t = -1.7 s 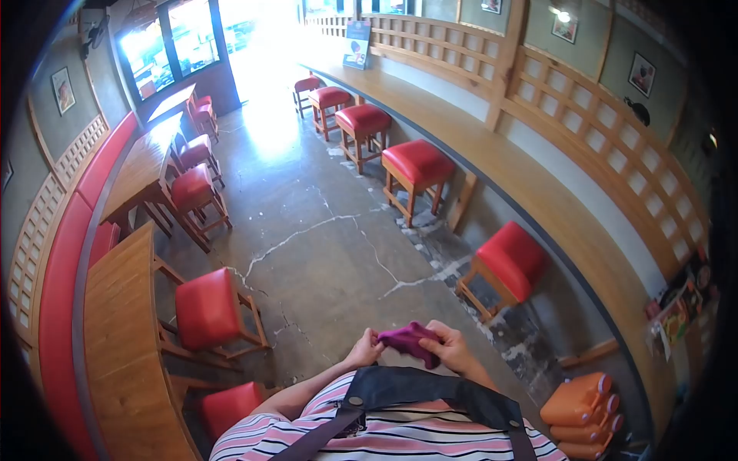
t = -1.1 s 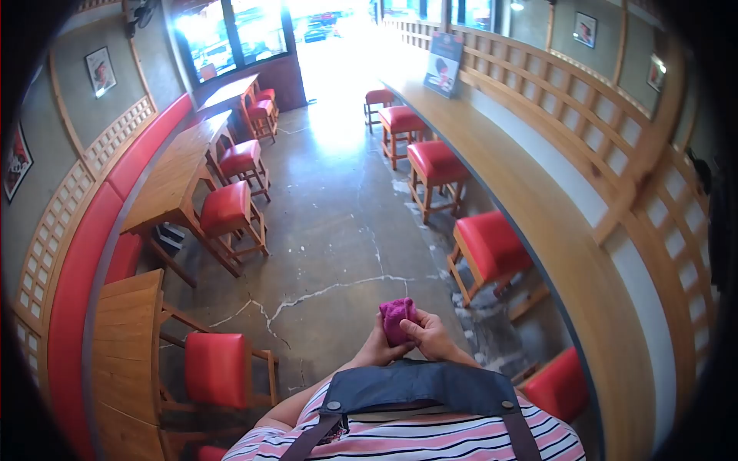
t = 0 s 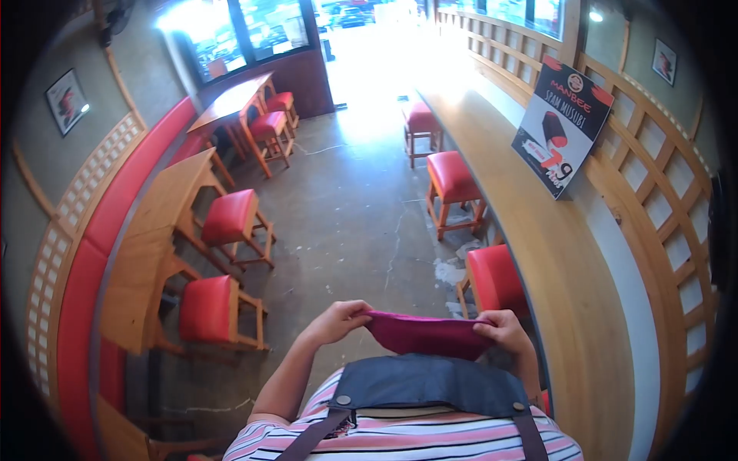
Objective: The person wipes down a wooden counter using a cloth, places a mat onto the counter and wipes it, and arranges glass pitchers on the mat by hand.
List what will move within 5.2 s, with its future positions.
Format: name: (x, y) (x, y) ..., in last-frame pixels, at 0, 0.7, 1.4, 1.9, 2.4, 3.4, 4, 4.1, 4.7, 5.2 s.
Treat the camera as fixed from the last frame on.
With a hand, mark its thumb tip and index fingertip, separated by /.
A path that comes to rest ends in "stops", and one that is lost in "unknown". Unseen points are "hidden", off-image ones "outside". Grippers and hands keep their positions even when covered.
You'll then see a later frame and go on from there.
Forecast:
magenta cleaning cloth: (427, 335) (431, 126) (443, 92) (423, 75) (409, 65) (422, 66) (444, 78) (451, 87) (427, 77) (428, 65)
left hand: (370, 322)/(373, 317) (406, 106)/(407, 110) (432, 69)/(432, 68) (370, 101)/(370, 104) (374, 84)/(375, 87) (402, 62)/(402, 63) (407, 61)/(404, 66) stops
right hand: (475, 325)/(474, 328) (464, 116)/(462, 119) (447, 92)/(455, 84) unknown

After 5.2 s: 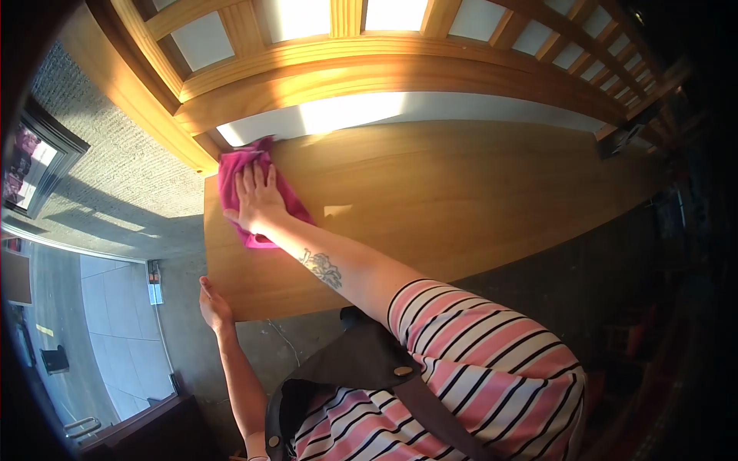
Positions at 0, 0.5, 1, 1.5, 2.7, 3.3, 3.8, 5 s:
magenta cleaning cloth: (259, 196) (466, 172) (254, 230) (307, 193) (306, 187) (561, 162) (480, 213) (586, 159)
left hand: (201, 277)/(213, 279) (202, 279)/(214, 283) (278, 198)/(243, 185) (316, 161)/(296, 151) (321, 161)/(279, 154) (579, 170)/(572, 145) (496, 220)/(487, 187) (598, 166)/(594, 145)
right hand: (226, 210)/(242, 170) (452, 157)/(480, 143) (261, 200)/(252, 185) (518, 219)/(517, 210) (542, 267)/(544, 262) (543, 307)/(541, 308) (530, 283)/(528, 286) (624, 160)/(626, 159)

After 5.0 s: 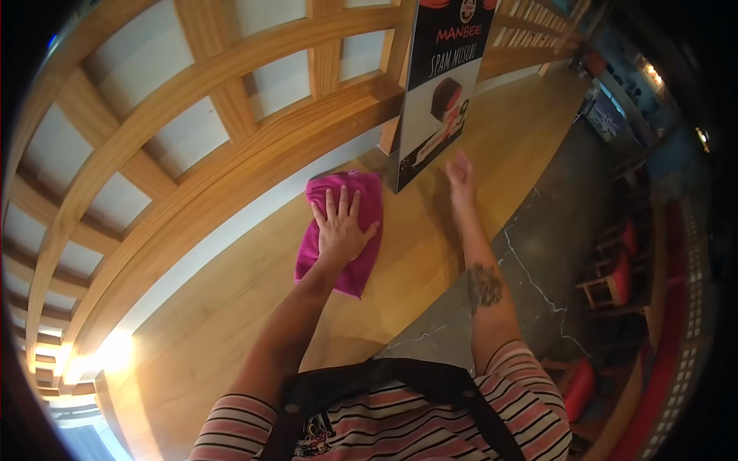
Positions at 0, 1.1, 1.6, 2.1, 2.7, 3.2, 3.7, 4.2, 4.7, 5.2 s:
magenta cleaning cloth: (340, 230) (386, 249) (313, 262) (410, 248) (424, 200) (376, 175) (489, 190) (412, 271) (473, 213) (468, 162)
Spam Musubi sign: (444, 83) (422, 74) (435, 66) (403, 95) (467, 66) (528, 76) (519, 81) (432, 100) (405, 105) (408, 110)
left hand: (376, 223)/(356, 190) (417, 238)/(398, 212) (328, 235)/(292, 225) (440, 255)/(419, 226) (451, 187)/(427, 162) (395, 154)/(366, 140) (510, 181)/(497, 159) (418, 248)/(390, 260) (497, 195)/(479, 174) (437, 236)/(428, 228)
right hand: (446, 163)/(457, 151) (456, 102)/(454, 100) (467, 99)/(460, 98) (445, 109)/(450, 105) (495, 91)/(498, 92) (556, 126)/(555, 131) (537, 120)/(536, 122) (461, 123)/(459, 123) (440, 125)/(439, 123) (459, 171)/(458, 147)

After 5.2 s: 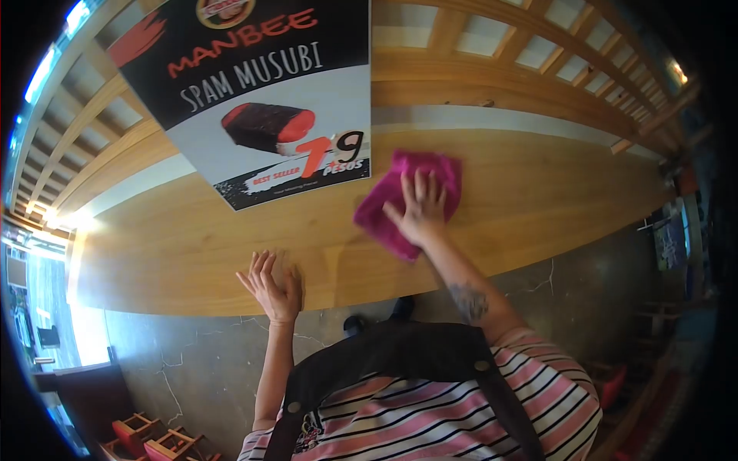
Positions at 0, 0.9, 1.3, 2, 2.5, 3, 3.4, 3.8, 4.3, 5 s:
magenta cleaning cloth: (409, 199) (378, 242) (534, 217) (594, 171) (577, 202) (526, 226) (602, 186) (602, 157) (624, 185) (596, 210)
left hand: (285, 271)/(272, 256) (288, 273)/(285, 261) (390, 280)/(395, 266) (454, 241)/(453, 228) (453, 243)/(456, 234) (519, 249)/(528, 240) (558, 236)/(564, 228) (556, 227)/(555, 219) (555, 226)/(552, 217) (586, 219)/(587, 209)
right hand: (386, 206)/(407, 172) (357, 266)/(371, 226) (510, 210)/(535, 191) (583, 151)/(593, 156) (570, 203)/(576, 189) (518, 253)/(521, 218) (595, 182)/(602, 172) (594, 153)/(600, 148) (620, 180)/(625, 178) (594, 232)/(594, 207)

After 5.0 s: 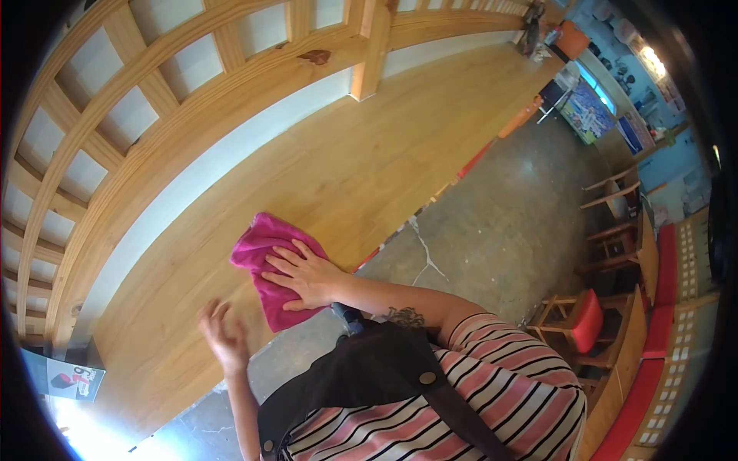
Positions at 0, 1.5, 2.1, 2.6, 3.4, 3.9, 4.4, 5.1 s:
magenta cleaning cloth: (279, 269) (454, 79) (388, 146) (482, 99) (470, 82) (436, 83) (471, 62) (515, 79)
left hand: (236, 319)/(226, 305) (465, 83)/(444, 65) (387, 145)/(363, 157) (488, 114)/(470, 98) (484, 97)/(466, 79) (443, 105)/(421, 87) (477, 76)/(466, 57) (521, 107)/(512, 87)
right hand: (286, 309)/(266, 273) (509, 219)/(507, 220) (507, 88)/(504, 85) (504, 93)/(501, 92) (502, 90)/(500, 87) (431, 90)/(414, 75) (463, 60)/(459, 53) (506, 91)/(506, 81)

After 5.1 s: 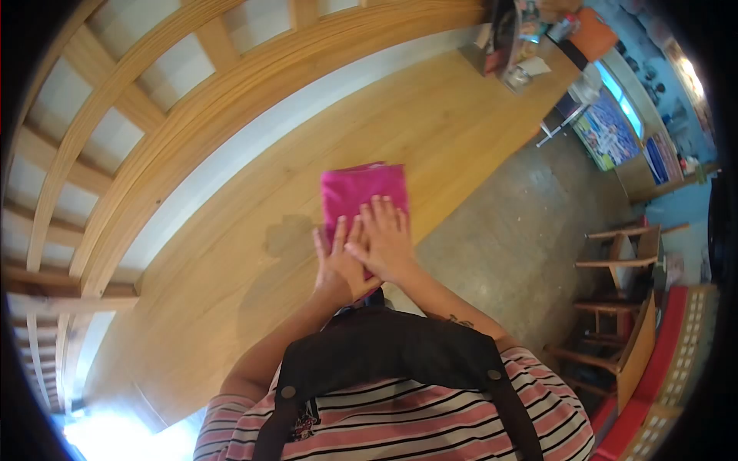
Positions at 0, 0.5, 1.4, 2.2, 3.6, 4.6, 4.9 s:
magenta cleaning cloth: (366, 219) (356, 144) (442, 142) (414, 205) (545, 62) stops
menu stand with menus and napkins: (513, 40) (513, 40) (513, 40) (513, 40) (512, 27) (534, 24) (538, 20)
right hand: (350, 244)/(367, 204) (322, 182)/(320, 149) (441, 164)/(447, 137) (362, 251)/(352, 204) (531, 82)/(538, 74) (543, 60)/(550, 62) (554, 70)/(557, 69)

